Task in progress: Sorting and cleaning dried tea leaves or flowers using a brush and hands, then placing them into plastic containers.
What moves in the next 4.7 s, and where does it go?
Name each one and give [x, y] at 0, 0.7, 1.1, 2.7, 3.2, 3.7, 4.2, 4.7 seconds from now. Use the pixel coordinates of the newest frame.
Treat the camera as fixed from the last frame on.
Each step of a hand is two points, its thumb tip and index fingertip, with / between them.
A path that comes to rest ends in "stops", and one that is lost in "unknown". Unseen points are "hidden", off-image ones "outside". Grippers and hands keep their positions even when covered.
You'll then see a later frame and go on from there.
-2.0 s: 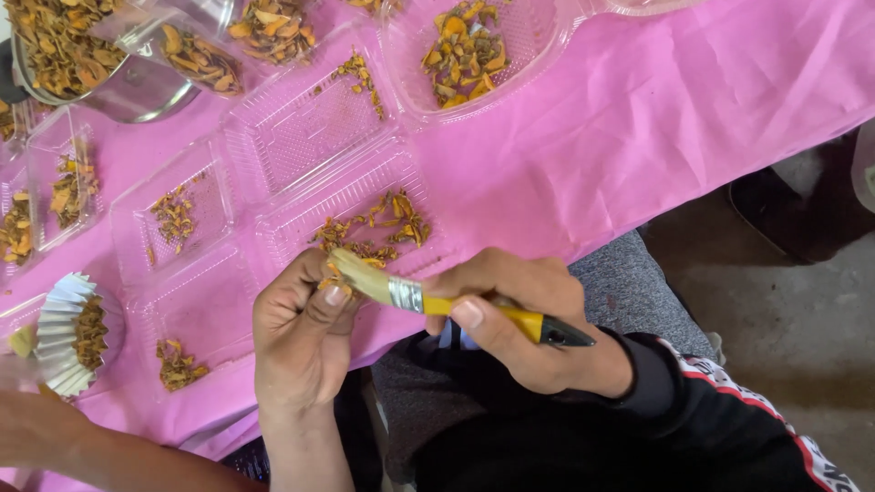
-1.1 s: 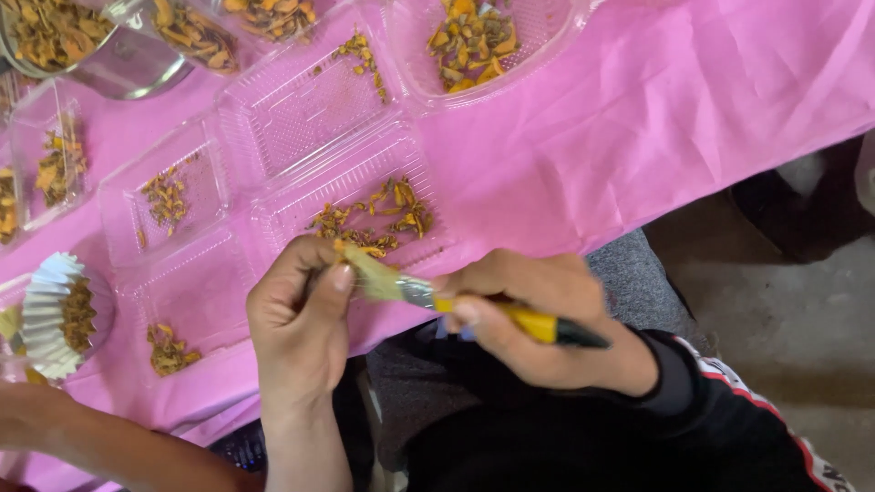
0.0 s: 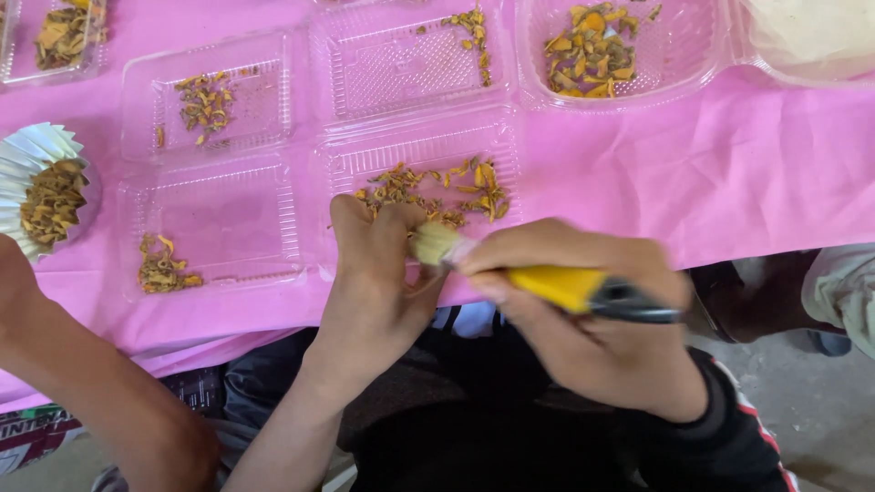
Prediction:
yellow-handled paintbrush: [526, 277] [518, 262] [479, 279] [601, 395] [584, 230] [524, 231] [511, 238] [562, 240]
left hand: [429, 263]/[428, 234] [400, 270]/[417, 260] [421, 272]/[410, 237] [479, 4]/[476, 32] [409, 248]/[400, 203] [377, 248]/[424, 205] [396, 237]/[414, 236] [401, 207]/[397, 226]
right hand: [484, 276]/[471, 259] [488, 256]/[472, 244] [451, 281]/[437, 273] [626, 393]/[621, 383] [574, 232]/[572, 217] [511, 235]/[504, 223] [498, 242]/[484, 231] [567, 253]/[571, 215]

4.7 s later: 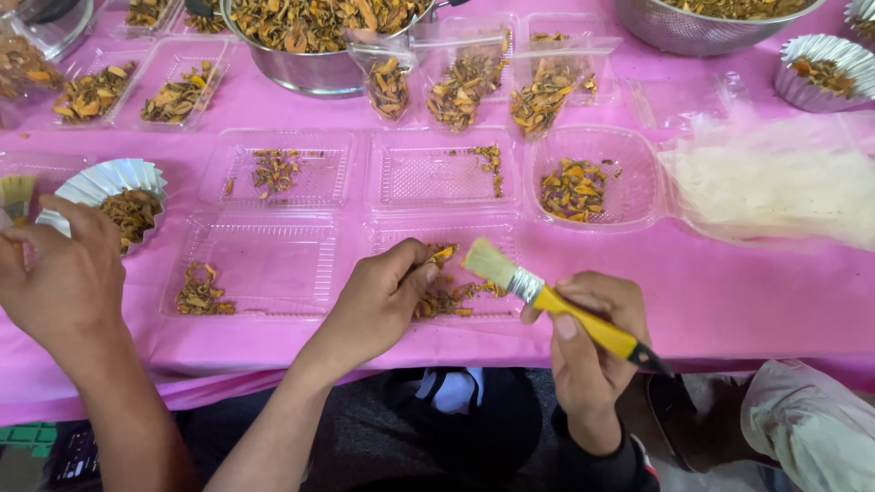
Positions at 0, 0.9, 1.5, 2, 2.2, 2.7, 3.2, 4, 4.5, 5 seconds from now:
yellow-handled paintbrush: [558, 305] [500, 341] [532, 321] [575, 334] [545, 347] [525, 367] [545, 377] [572, 298] [613, 300] [599, 297]
dried orange herb piece: [440, 254] [433, 254] [445, 272] [447, 274] [450, 275] [458, 279] [457, 291] [451, 306] [458, 300] [532, 171]
left hand: [432, 270]/[426, 283] [427, 272]/[430, 284] [442, 288]/[448, 291] [442, 292]/[447, 288] [444, 294]/[450, 285] [443, 304]/[452, 282] [443, 317]/[449, 291] [444, 315]/[448, 319] [450, 312]/[452, 317] [528, 191]/[525, 197]
right hand: [561, 314]/[565, 288] [506, 349]/[504, 326] [535, 330]/[532, 306] [569, 340]/[569, 316] [546, 352]/[540, 328] [529, 379]/[522, 350] [543, 385]/[542, 354] [585, 309]/[571, 292] [626, 310]/[609, 291] [598, 294]/[593, 280]

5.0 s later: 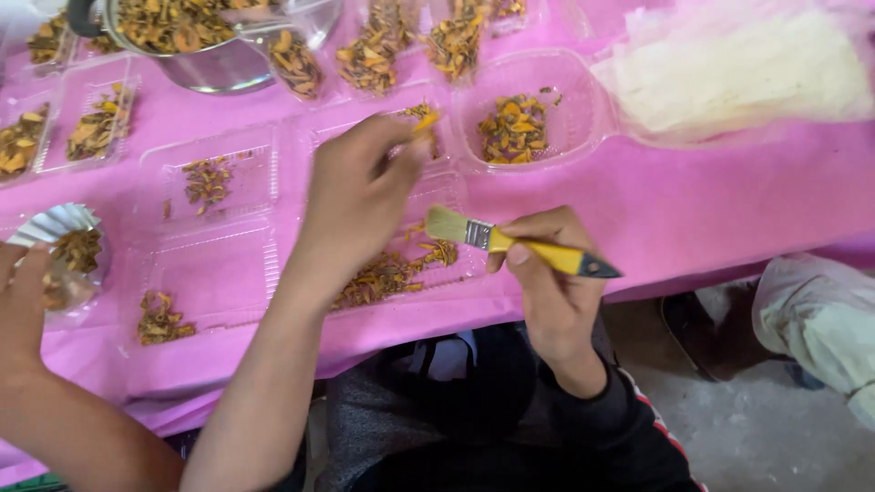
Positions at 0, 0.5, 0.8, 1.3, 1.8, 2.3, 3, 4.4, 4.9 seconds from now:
yellow-handled paintbrush: [520, 246] [511, 249] [497, 256] [483, 259] [488, 261] [481, 273] [466, 287] [494, 301] [501, 300]
dried orange herb piece: hidden hidden hidden hidden hidden [356, 231] [361, 230] [383, 259] [403, 283]
left hand: [424, 148]/[426, 154] [417, 143]/[421, 97] [338, 279]/[334, 246] [337, 284]/[345, 268] [359, 256]/[359, 262] [346, 229]/[355, 242] [353, 231]/[358, 240] [370, 256]/[377, 262] [409, 311]/[417, 276]
right hand: [516, 243]/[511, 229] [504, 246]/[496, 236] [486, 253]/[478, 244] [474, 257]/[466, 248] [480, 257]/[471, 248] [480, 280]/[474, 254] [461, 302]/[457, 278] [499, 310]/[491, 285] [489, 300]/[480, 288]

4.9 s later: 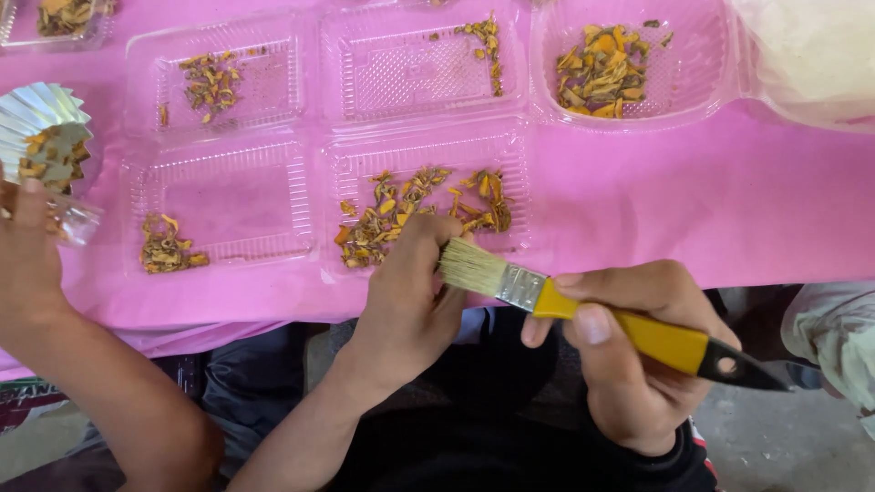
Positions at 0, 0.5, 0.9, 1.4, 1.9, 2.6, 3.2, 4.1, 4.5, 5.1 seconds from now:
yellow-handled paintbrush: [595, 314] [595, 288] [603, 327] [613, 308] [670, 294] [592, 264] [597, 254] [481, 253] [517, 204] [519, 213]
dried orange herb piece: [443, 254] [452, 255] [458, 250] [448, 267] [445, 273] hidden hidden hidden hidden hidden
left hand: [444, 287]/[462, 249] [462, 271]/[464, 254] [467, 261]/[461, 265] [450, 290]/[453, 281] [452, 281]/[449, 289] outside/[624, 35] [363, 190]/[370, 165] [306, 254]/[310, 229] [388, 262]/[396, 189] [379, 247]/[388, 228]
right hand: [580, 313]/[565, 291] [594, 279]/[579, 275] [570, 316]/[569, 286] [614, 295]/[594, 309] [683, 290]/[656, 284] [583, 255]/[571, 247] [599, 248]/[584, 232] [481, 272]/[467, 244] [511, 213]/[506, 188] [502, 222]/[490, 200]

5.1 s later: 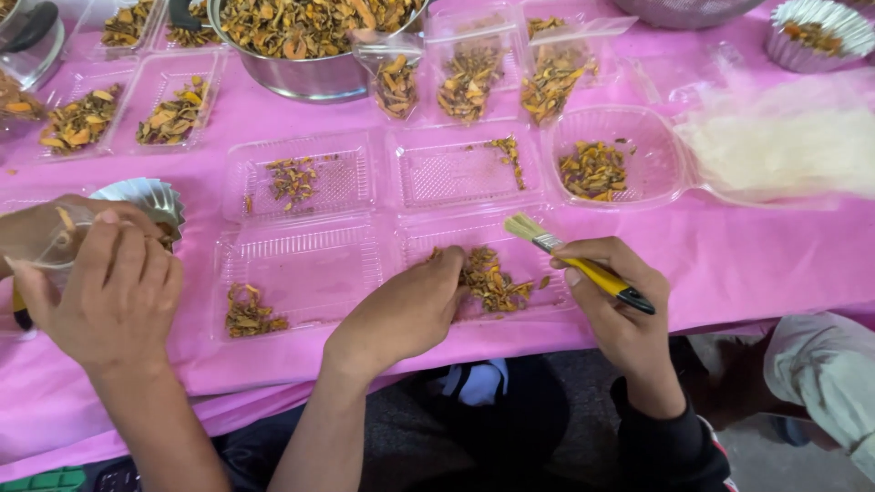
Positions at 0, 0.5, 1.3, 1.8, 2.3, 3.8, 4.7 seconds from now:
yellow-handled paintbrush: [578, 262] [581, 263] [616, 294] [615, 289] [582, 317] [596, 277] [543, 272]
small clump of dried herbs: hidden hidden [459, 257] [472, 262] [472, 260] [468, 277] [462, 281]
left hand: [460, 297]/[461, 284] [460, 296]/[455, 285] [473, 275]/[475, 275] [478, 270]/[468, 277] [476, 263]/[476, 263] [485, 297]/[484, 282] [473, 302]/[466, 289]
right hand: [565, 270]/[556, 254] [565, 268]/[556, 252] [641, 301]/[620, 281] [627, 296]/[603, 277] [591, 315]/[573, 300] [589, 274]/[569, 263] [533, 249]/[526, 266]

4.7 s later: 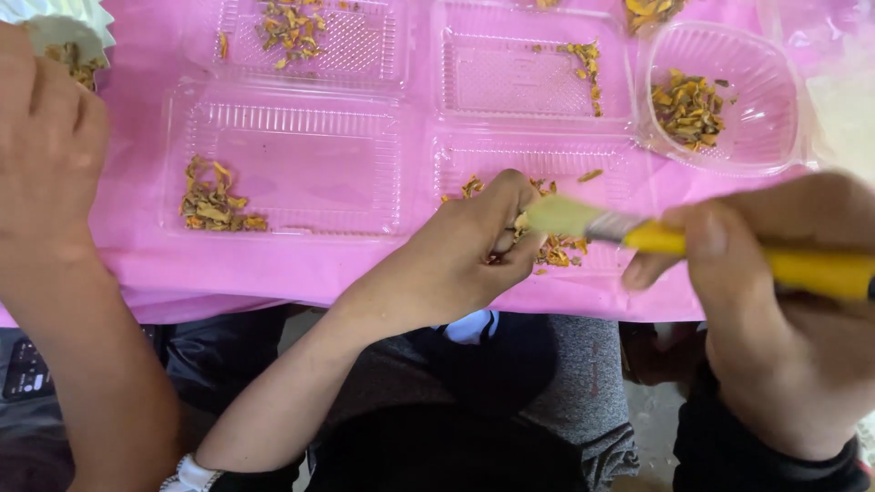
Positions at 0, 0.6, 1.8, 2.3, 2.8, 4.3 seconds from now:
yellow-handled paintbrush: [690, 246] [697, 294] [702, 267] [737, 262] [665, 302] [701, 294]
small clump of dried herbs: [521, 223] [523, 231] [528, 239] [527, 237] [501, 248] [732, 65]
left hand: [527, 252]/[526, 235] [538, 253]/[534, 244] [538, 255]/[532, 249] [543, 252]/[534, 253] [518, 269]/[539, 244] [743, 91]/[719, 100]
right hand: [692, 210]/[654, 230] [733, 293]/[712, 279] [727, 276]/[702, 244] [761, 280]/[737, 248] [661, 266]/[636, 269] [734, 301]/[704, 286]

